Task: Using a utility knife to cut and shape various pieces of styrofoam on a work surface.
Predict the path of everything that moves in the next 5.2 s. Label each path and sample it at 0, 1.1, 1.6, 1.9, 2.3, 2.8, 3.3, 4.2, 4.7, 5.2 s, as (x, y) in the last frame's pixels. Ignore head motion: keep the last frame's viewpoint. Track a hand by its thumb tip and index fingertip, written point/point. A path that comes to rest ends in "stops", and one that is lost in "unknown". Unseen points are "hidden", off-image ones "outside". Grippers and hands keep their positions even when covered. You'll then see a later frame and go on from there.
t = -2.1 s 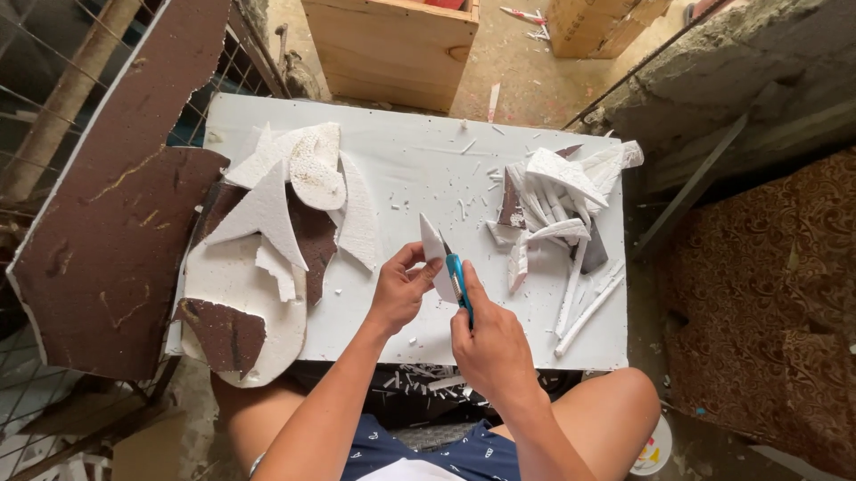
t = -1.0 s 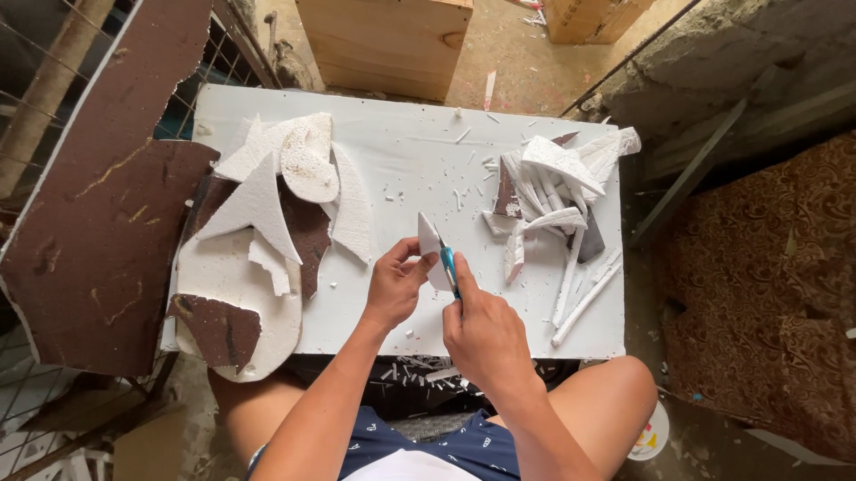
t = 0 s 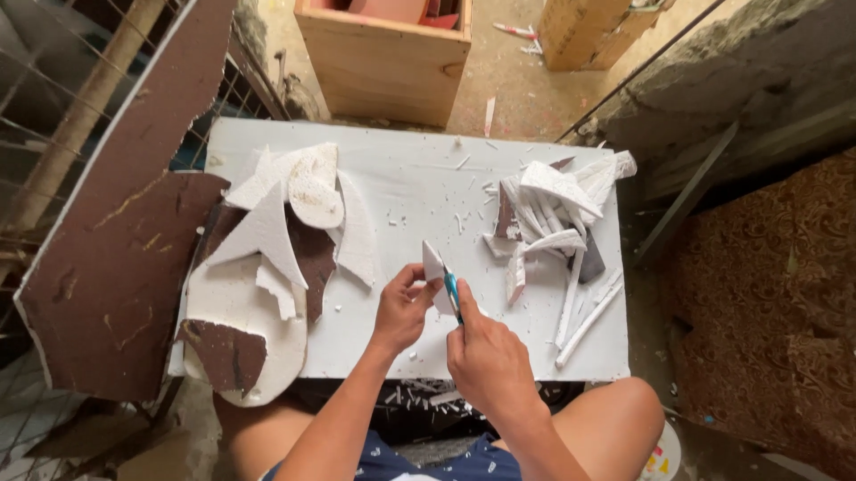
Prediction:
blue utility knife: (453, 293) (461, 315) (457, 317) (461, 315) (460, 313) (460, 310) (495, 313) (458, 311) (458, 312) (454, 305)
left hand: (439, 280)/(441, 275) (437, 274)/(435, 268) (436, 273)/(433, 266) (438, 276)/(438, 270) (438, 275)/(437, 270) (440, 274)/(439, 258) (417, 258)/(415, 250) (439, 275)/(432, 262) (444, 284)/(433, 262) (443, 288)/(433, 265)
right hand: (461, 332)/(461, 281) (464, 333)/(464, 282) (463, 333)/(461, 284) (467, 329)/(461, 280) (466, 328)/(460, 280) (465, 328)/(460, 282) (492, 346)/(501, 294) (466, 338)/(458, 285) stops

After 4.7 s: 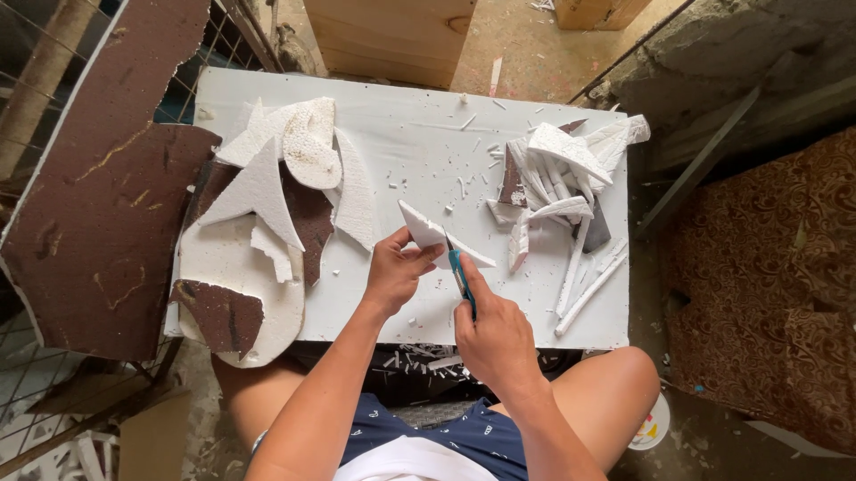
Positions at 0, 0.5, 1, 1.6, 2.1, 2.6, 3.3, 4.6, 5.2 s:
blue utility knife: (461, 278) (457, 271) (474, 281) (470, 285) (469, 283) (493, 285) (480, 280) (472, 281) (467, 283)
left hand: (446, 251)/(435, 228) (445, 255)/(435, 231) (446, 242)/(435, 223) (447, 244)/(435, 221) (454, 251)/(442, 227) (435, 242)/(427, 224) (446, 249)/(441, 243) stops
right hand: (471, 309)/(461, 258) (470, 304)/(458, 256) (476, 298)/(477, 254) (474, 298)/(471, 257) (473, 297)/(470, 256) (495, 300)/(499, 260) (486, 312)/(484, 264) (479, 317)/(480, 265) (478, 319)/(475, 269)

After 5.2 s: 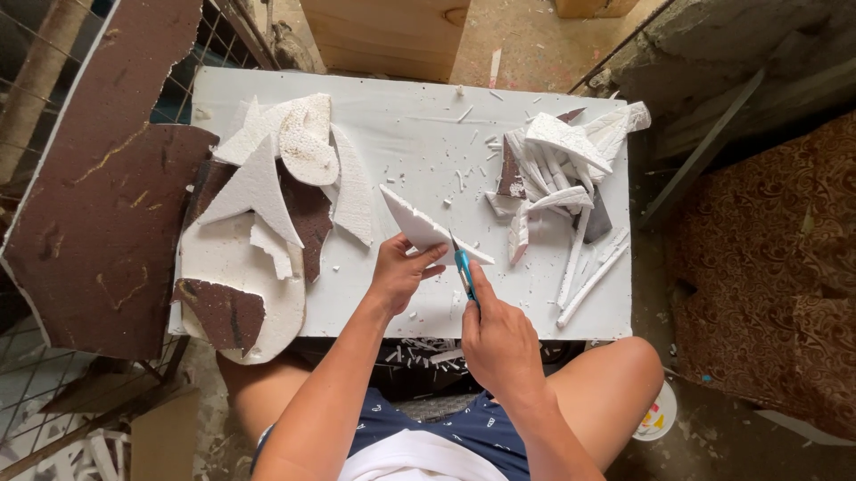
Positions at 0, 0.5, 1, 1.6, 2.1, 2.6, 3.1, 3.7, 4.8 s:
blue utility knife: (465, 275) (460, 271) (469, 280) (471, 284) (469, 282) (467, 280) (515, 277) (490, 290) (495, 269)
left hand: (447, 247)/(443, 239) (448, 254)/(437, 231) (440, 248)/(426, 229) (444, 245)/(432, 223) (446, 249)/(435, 225) (452, 254)/(440, 229) (432, 242)/(420, 230) (448, 263)/(432, 246) (391, 276)/(406, 238)
right hand: (477, 310)/(473, 261) (473, 305)/(466, 264) (481, 315)/(475, 272) (477, 303)/(474, 264) (474, 300)/(471, 262) (472, 298)/(470, 261) (513, 298)/(524, 261) (491, 317)/(498, 280) (496, 282)/(494, 258)

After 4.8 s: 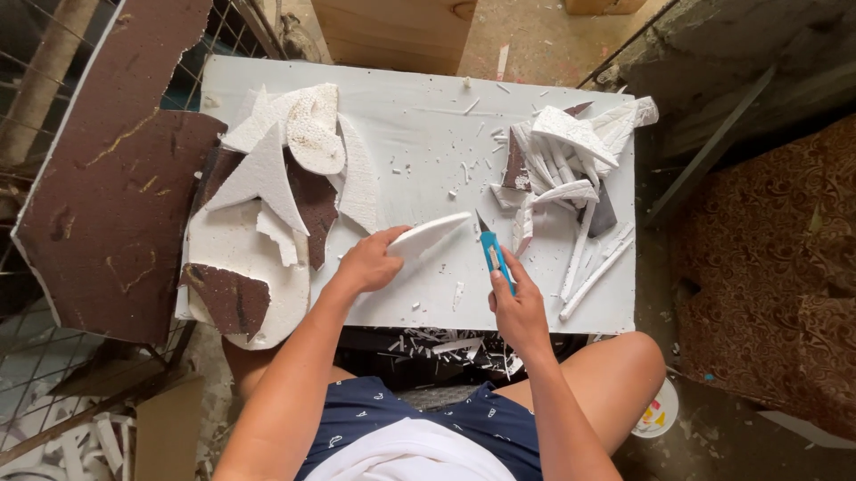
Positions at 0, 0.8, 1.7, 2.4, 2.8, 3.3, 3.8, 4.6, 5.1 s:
blue utility knife: (498, 261) (468, 259) (462, 254) (471, 266) (454, 261) (452, 263) (452, 262) (463, 262) (466, 267)
left hand: (395, 266)/(410, 229) (420, 243)/(418, 226) stops
right hand: (499, 273)/(498, 250) (472, 273)/(469, 250) (465, 268)/(461, 244) (478, 290)/(474, 253) (463, 285)/(456, 251) (462, 290)/(455, 255) (462, 292)/(455, 255) (469, 290)/(469, 256) (471, 277)/(469, 258)

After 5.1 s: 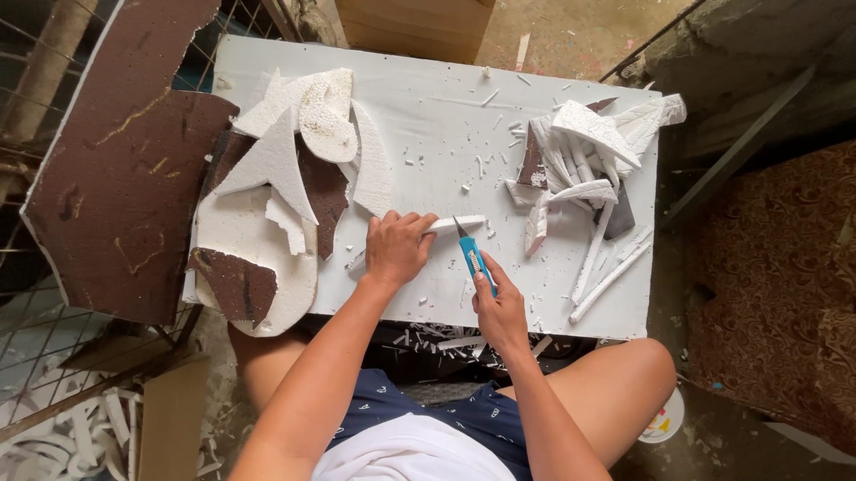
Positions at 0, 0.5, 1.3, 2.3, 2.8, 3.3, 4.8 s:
blue utility knife: (476, 265) (473, 262) (484, 265) (464, 265) (464, 267) (460, 262) (447, 251)
right hand: (481, 274)/(479, 255) (476, 272)/(474, 252) (486, 281)/(488, 254) (467, 285)/(468, 254) (468, 289)/(468, 256) (464, 279)/(463, 249) (461, 295)/(453, 252)

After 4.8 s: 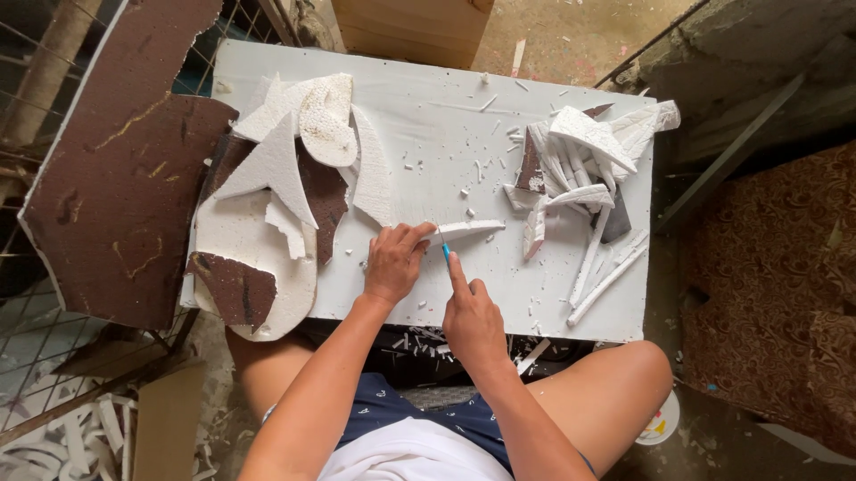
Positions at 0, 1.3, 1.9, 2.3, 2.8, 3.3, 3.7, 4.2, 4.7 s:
blue utility knife: (447, 255) (479, 265) (454, 267) (451, 263) (458, 268) (441, 261) (440, 258) (437, 249) (462, 271)
right hand: (461, 298)/(453, 256) (483, 279)/(484, 252) (458, 289)/(460, 256) (454, 283)/(454, 249) (462, 292)/(462, 258) (453, 293)/(446, 255) (453, 295)/(443, 256) (453, 291)/(443, 252) (465, 292)/(466, 260)

